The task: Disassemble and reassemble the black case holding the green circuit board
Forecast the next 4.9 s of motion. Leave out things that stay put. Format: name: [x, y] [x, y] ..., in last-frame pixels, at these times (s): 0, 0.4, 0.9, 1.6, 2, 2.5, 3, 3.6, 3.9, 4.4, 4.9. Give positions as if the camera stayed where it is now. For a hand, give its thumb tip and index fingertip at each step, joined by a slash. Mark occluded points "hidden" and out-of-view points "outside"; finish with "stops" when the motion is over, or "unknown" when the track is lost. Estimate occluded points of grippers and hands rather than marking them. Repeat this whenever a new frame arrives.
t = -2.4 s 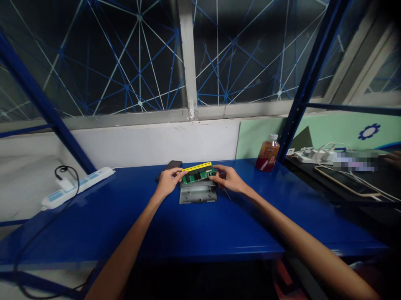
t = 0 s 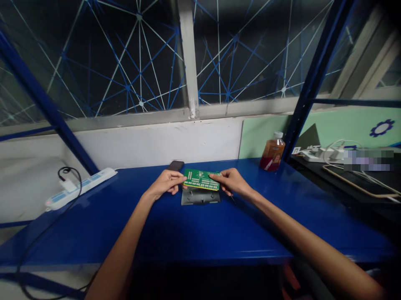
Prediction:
green circuit board with yellow ports: [201, 179] [199, 178] [197, 177] [200, 180] [203, 187] [203, 195] stops
left hand: [187, 179]/[186, 184] [185, 178]/[184, 181] [184, 178]/[183, 180] [188, 183]/[184, 180] [192, 188]/[185, 196] [193, 194]/[184, 202] [194, 195]/[184, 203] [194, 198]/[183, 204] [193, 197]/[183, 204] [195, 188]/[183, 197] [195, 184]/[186, 196]
right hand: [211, 176]/[222, 185] [214, 171]/[219, 182] [214, 172]/[218, 180] [213, 172]/[216, 175] [213, 180]/[217, 173] [214, 188]/[216, 185] [213, 193]/[214, 187] [213, 196]/[213, 189] [214, 184]/[217, 180] [216, 176]/[224, 177] [217, 175]/[223, 179]

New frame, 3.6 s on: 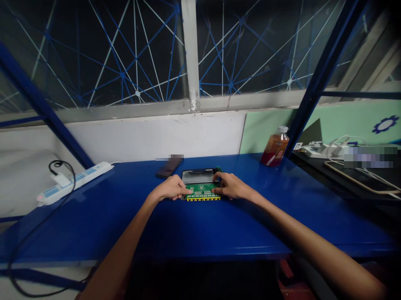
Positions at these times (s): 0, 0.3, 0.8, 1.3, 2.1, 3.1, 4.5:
screwdriver with black and green handle: hidden hidden [225, 180] [225, 181] [235, 163] [234, 162] [221, 166]
left hand: [194, 194]/[183, 199] [193, 193]/[183, 199] [195, 183]/[182, 192] [195, 180]/[185, 192] [196, 179]/[187, 191] [198, 181]/[191, 190] [208, 191]/[207, 194]
right hand: [214, 191]/[214, 184] [215, 180]/[217, 175] [217, 171]/[224, 172] [217, 170]/[223, 174] [236, 153]/[236, 155] [237, 151]/[237, 152] [227, 154]/[227, 154]

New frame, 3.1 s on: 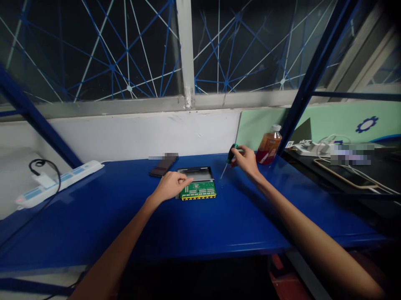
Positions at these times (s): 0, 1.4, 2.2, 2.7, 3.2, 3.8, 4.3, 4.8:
screwdriver with black and green handle: [229, 160] [216, 164] [218, 162] [218, 162] [215, 163] [204, 169] stops
left hand: [193, 180]/[186, 188] [203, 189]/[202, 192] [204, 186]/[202, 190] [203, 185]/[202, 189] [201, 182]/[202, 189] [199, 185]/[200, 189] stops
right hand: [231, 150]/[231, 151] [222, 152]/[222, 152] [226, 150]/[226, 149] [224, 152]/[225, 149] [216, 158]/[219, 149] [204, 172]/[205, 158] [203, 173]/[205, 159] [201, 175]/[204, 160]

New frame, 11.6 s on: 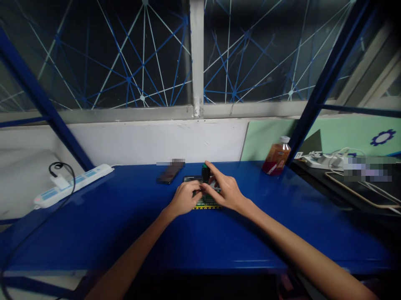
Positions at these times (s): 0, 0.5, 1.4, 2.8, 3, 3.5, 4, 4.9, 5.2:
screwdriver with black and green handle: [206, 177] [206, 176] [207, 178] [208, 178] [207, 178] [206, 179] [228, 162] stops
left hand: [203, 189]/[205, 194] [205, 191]/[204, 195] [207, 192]/[204, 198] [207, 193]/[205, 198] [207, 193]/[206, 198] [206, 193]/[202, 202] [213, 211]/[213, 192] stops
right hand: [207, 185]/[207, 162] [209, 182]/[208, 160] [208, 183]/[207, 160] [206, 184]/[206, 161] [206, 184]/[205, 162] [205, 184]/[204, 162] [226, 164]/[227, 146] [226, 168]/[225, 152] [227, 167]/[226, 150]

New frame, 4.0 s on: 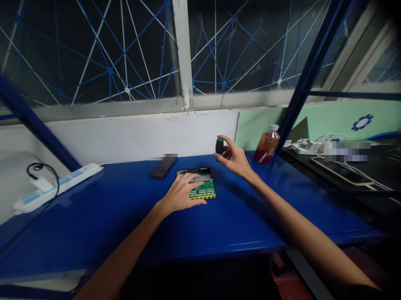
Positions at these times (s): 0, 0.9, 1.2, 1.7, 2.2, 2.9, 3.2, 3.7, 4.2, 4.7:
screwdriver with black and green handle: [219, 153] [219, 157] [219, 156] [220, 154] [213, 155] [213, 155] [213, 155] [211, 156] [212, 158] [209, 161]
left hand: [206, 202]/[206, 184] [205, 200]/[205, 186] [205, 200]/[205, 185] [207, 194]/[206, 181] [205, 185]/[203, 184] [202, 182]/[202, 184] [201, 182]/[202, 184] [203, 184]/[203, 181] [203, 187]/[205, 185] [203, 189]/[206, 187]
right hand: [217, 155]/[218, 137] [218, 160]/[216, 144] [218, 159]/[217, 142] [217, 155]/[220, 138] [211, 156]/[218, 137] [211, 157]/[219, 136] [210, 158]/[218, 137] [210, 159]/[217, 138] [211, 161]/[211, 142] [208, 165]/[207, 145]

